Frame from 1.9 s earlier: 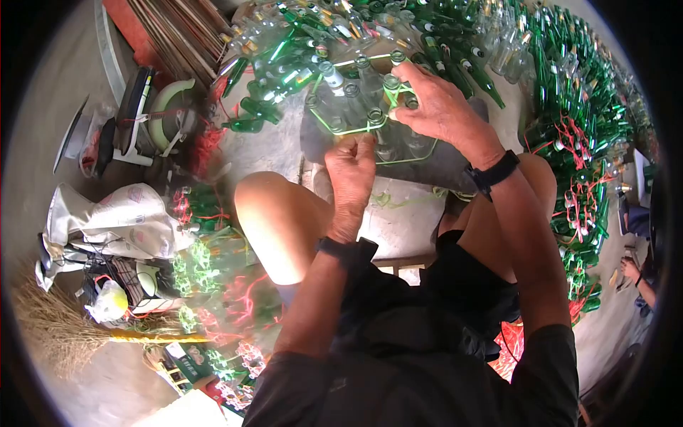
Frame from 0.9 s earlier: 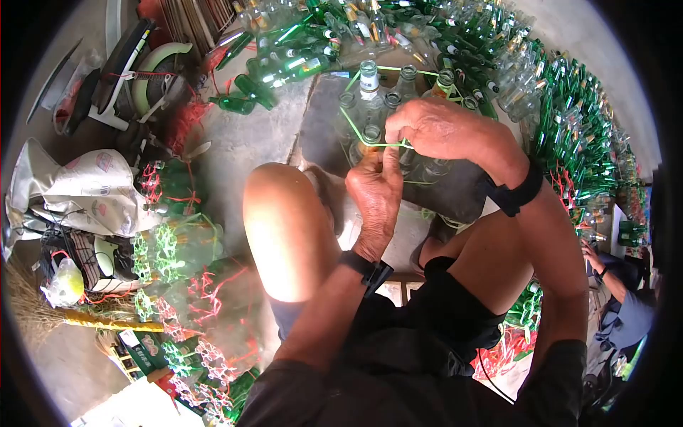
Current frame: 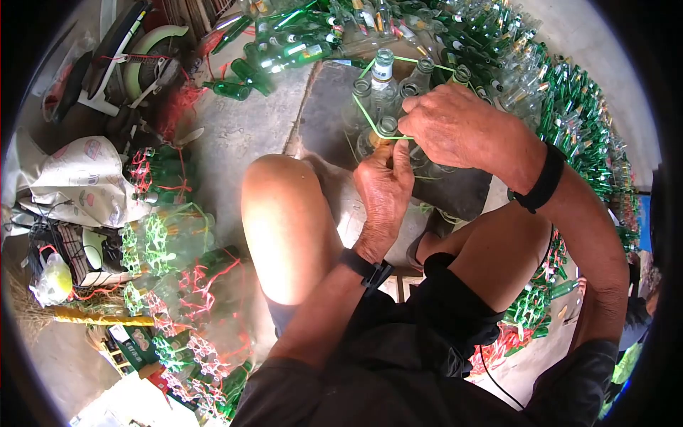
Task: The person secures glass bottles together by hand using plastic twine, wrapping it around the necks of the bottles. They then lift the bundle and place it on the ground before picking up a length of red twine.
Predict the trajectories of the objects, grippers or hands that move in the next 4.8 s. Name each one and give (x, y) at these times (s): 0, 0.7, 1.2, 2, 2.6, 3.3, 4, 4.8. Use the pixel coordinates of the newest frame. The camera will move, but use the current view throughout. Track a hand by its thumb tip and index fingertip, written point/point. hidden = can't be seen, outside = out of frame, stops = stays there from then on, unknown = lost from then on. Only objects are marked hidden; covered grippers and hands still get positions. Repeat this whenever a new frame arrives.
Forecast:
green plastic twine: (403, 138) (413, 133) (416, 129) (413, 125) (412, 127) (410, 128) (400, 132) (397, 129)
left hand: (404, 141)/(402, 148) (408, 143)/(403, 161) (412, 142)/(412, 150) (409, 141)/(410, 154) (412, 141)/(415, 151) (406, 146)/(408, 160) (391, 152)/(398, 155) (383, 150)/(387, 156)
right hand: (422, 133)/(425, 132) (445, 112)/(440, 106) (438, 85)/(441, 82) (414, 72)/(424, 70) (405, 68)/(414, 69) (411, 77)/(407, 84) (418, 134)/(410, 91) (414, 120)/(413, 93)

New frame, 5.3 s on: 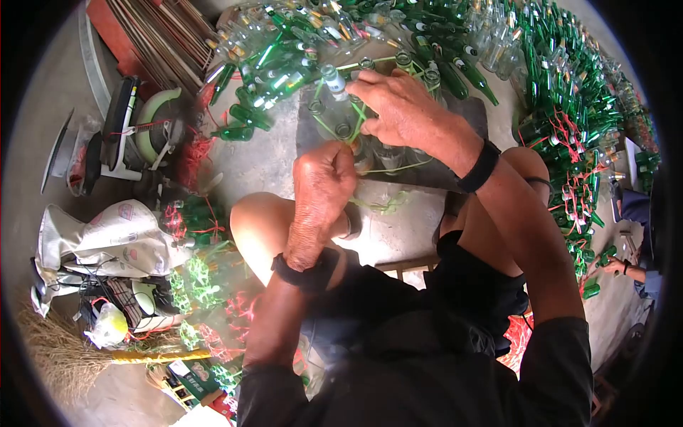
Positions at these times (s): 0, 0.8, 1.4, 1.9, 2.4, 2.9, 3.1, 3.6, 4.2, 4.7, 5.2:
bundle of clear glass bottles: (371, 116) (375, 112) (376, 115) (378, 116) (391, 108) stops
green plastic twine: (356, 128) (359, 117) (361, 121) (365, 122) (401, 131) (406, 137) (407, 138) (398, 142) (397, 140) (397, 139) (405, 134)
left hand: (342, 156)/(346, 158) (332, 118)/(330, 121) (332, 130)/(330, 129) (334, 133)/(342, 139) (397, 143)/(410, 151) (407, 154)/(412, 150) (404, 153)/(409, 152) (400, 148)/(406, 151) (396, 142)/(407, 152) (399, 143)/(413, 160) (404, 140)/(417, 149)
right hand: (374, 122)/(353, 88) (371, 121)/(360, 96) (386, 125)/(373, 99) (392, 127)/(391, 115) (436, 106)/(423, 94) (442, 103)/(424, 90) (437, 103)/(417, 98) (407, 135)/(399, 140) (417, 139)/(422, 140) (416, 127)/(406, 130) (426, 102)/(427, 99)

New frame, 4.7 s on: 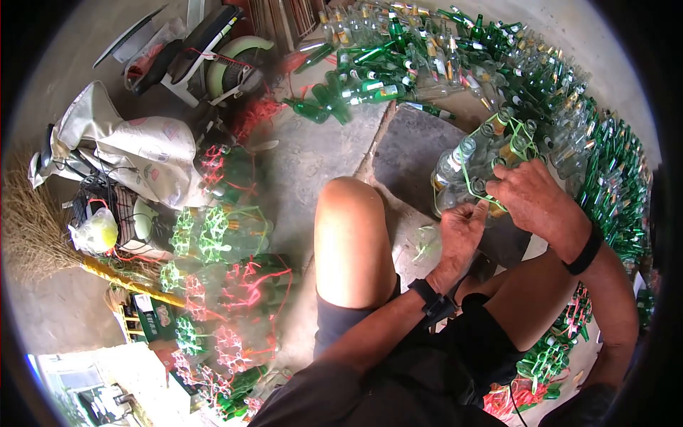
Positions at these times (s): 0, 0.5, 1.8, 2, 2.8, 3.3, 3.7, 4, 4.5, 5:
green plastic twine: (486, 197) (497, 197) (496, 189) (496, 190) (494, 189) (494, 190) (490, 187) stops
left hand: (483, 201)/(485, 220) (493, 201)/(498, 214) (488, 203)/(492, 213) (489, 203)/(496, 210) (486, 205)/(493, 212) (485, 203)/(491, 213) (477, 206)/(483, 217) (475, 207)/(480, 218) (470, 207)/(473, 213) (468, 200)/(466, 206)
right hand: (510, 197)/(501, 195) (525, 181)/(527, 180) (509, 151)/(510, 152) (509, 150)/(507, 151) (504, 149)/(501, 155) (506, 150)/(505, 151) (508, 154)/(498, 154) (500, 196)/(504, 159) (502, 192)/(509, 169) (497, 195)/(505, 157)

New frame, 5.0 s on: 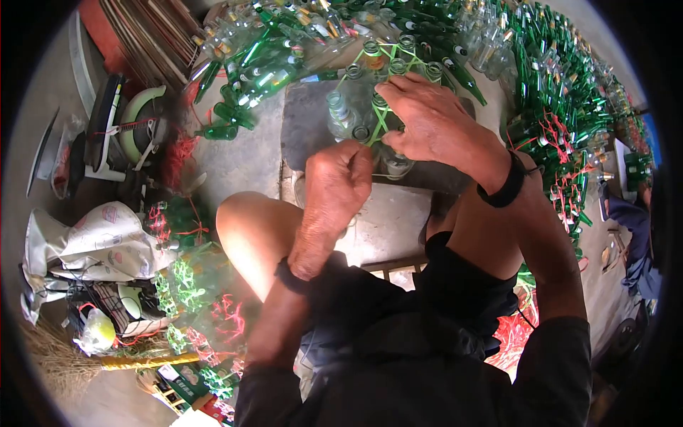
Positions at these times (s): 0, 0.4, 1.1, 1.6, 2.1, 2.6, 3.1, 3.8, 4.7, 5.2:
green plastic twine: (378, 126) (381, 119) (379, 124) (379, 125) (381, 124) (388, 125) (403, 133) (397, 146) (391, 145) (393, 141)
left hand: (360, 154)/(362, 161) (359, 125)/(354, 130) (357, 120)/(352, 126) (347, 126)/(348, 123) (347, 131)/(357, 133) (361, 138)/(369, 141) (409, 152)/(417, 152) (397, 155)/(400, 156) (390, 150)/(397, 167) (392, 150)/(399, 165)
right hand: (395, 131)/(385, 89) (394, 133)/(389, 95) (396, 123)/(392, 103) (394, 130)/(394, 97) (405, 151)/(412, 126) (412, 145)/(415, 127) (443, 116)/(432, 103) (423, 128)/(410, 127) (415, 145)/(414, 145) (415, 129)/(412, 126)

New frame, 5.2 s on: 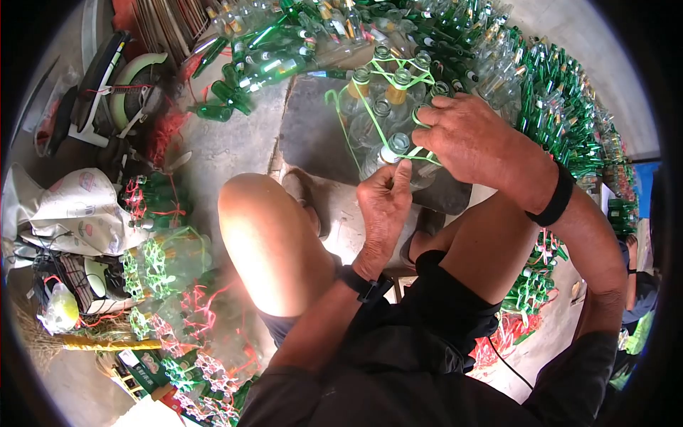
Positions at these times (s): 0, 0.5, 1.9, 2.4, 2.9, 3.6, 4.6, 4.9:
green plastic twine: (411, 155) (424, 149) (422, 144) (421, 148) (421, 149) (418, 150) (412, 153) (409, 162)
left hand: (407, 163)/(409, 179) (417, 161)/(417, 176) (415, 160)/(424, 168) (417, 164)/(426, 175) (417, 164)/(427, 174) (411, 169)/(417, 178) (404, 170)/(407, 178) (404, 168)/(404, 176)
right hand: (437, 148)/(435, 144) (455, 124)/(459, 119) (424, 95)/(426, 93) (425, 95)/(420, 97) (430, 99)/(429, 101) (429, 104)/(421, 105) (390, 250)/(399, 234) (412, 287)/(419, 279)

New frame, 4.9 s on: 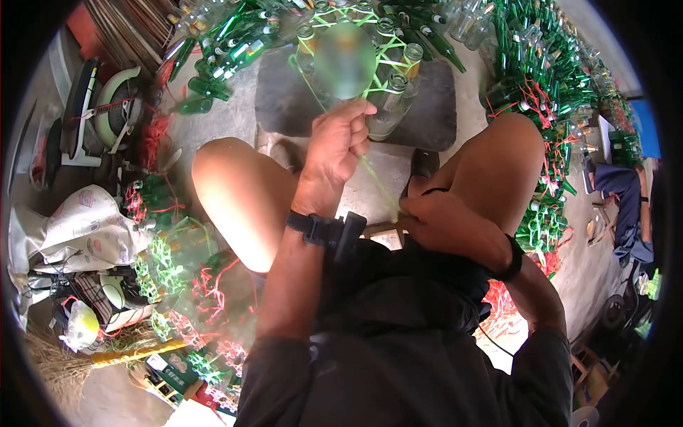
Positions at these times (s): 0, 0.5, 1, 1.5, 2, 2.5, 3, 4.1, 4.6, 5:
green plastic twine: (369, 94) (368, 89) (368, 85) (365, 83) (365, 84) (369, 72) (364, 72) (366, 77) (376, 73) (379, 79)
left hand: (364, 100)/(368, 108) (366, 104)/(369, 110) (361, 105)/(369, 112) (360, 104)/(366, 116) (355, 107)/(352, 115) (357, 72)/(349, 75) (351, 63)/(340, 65) (330, 79)/(337, 87) (344, 81)/(350, 85) (381, 88)/(389, 93)
right hand: (403, 223)/(410, 214) (439, 260)/(440, 236) (403, 102)/(404, 83) (383, 91)/(385, 77) (380, 86)/(385, 75) (381, 85)/(389, 77) (380, 87)/(389, 79) (394, 101)/(404, 77) (399, 88)/(409, 72) (428, 70)/(422, 47)

